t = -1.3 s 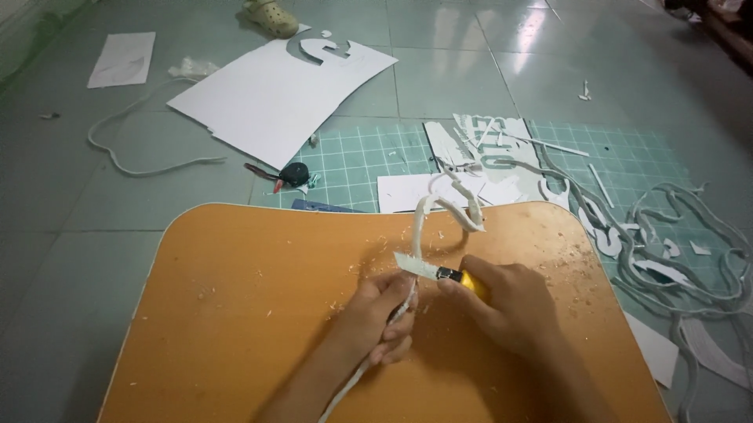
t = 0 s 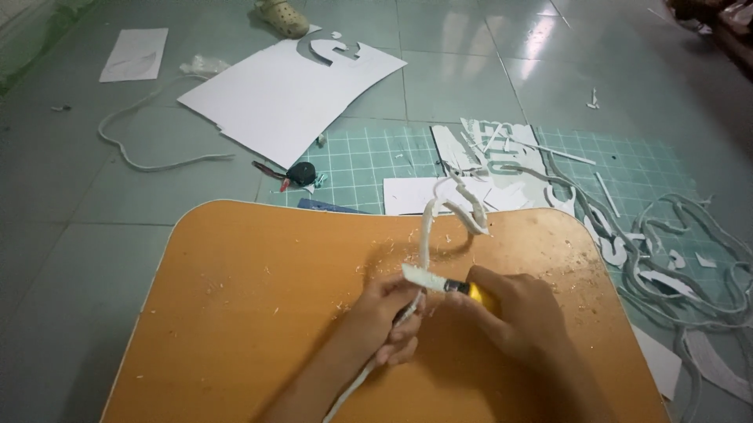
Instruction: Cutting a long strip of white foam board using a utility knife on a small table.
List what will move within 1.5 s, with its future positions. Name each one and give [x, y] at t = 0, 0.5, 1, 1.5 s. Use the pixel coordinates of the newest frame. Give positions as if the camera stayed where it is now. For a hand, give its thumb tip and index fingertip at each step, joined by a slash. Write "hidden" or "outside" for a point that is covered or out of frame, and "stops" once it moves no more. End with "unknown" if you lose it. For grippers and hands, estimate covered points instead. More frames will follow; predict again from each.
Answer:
yellow utility knife: [456, 287] [455, 270] [453, 290] [461, 267]
left hand: [419, 286]/[421, 308] [415, 270]/[419, 308] [414, 271]/[413, 295] [425, 281]/[425, 298]
right hand: [455, 298]/[480, 312] [452, 280]/[481, 290] [450, 301]/[479, 309] [459, 277]/[480, 289]

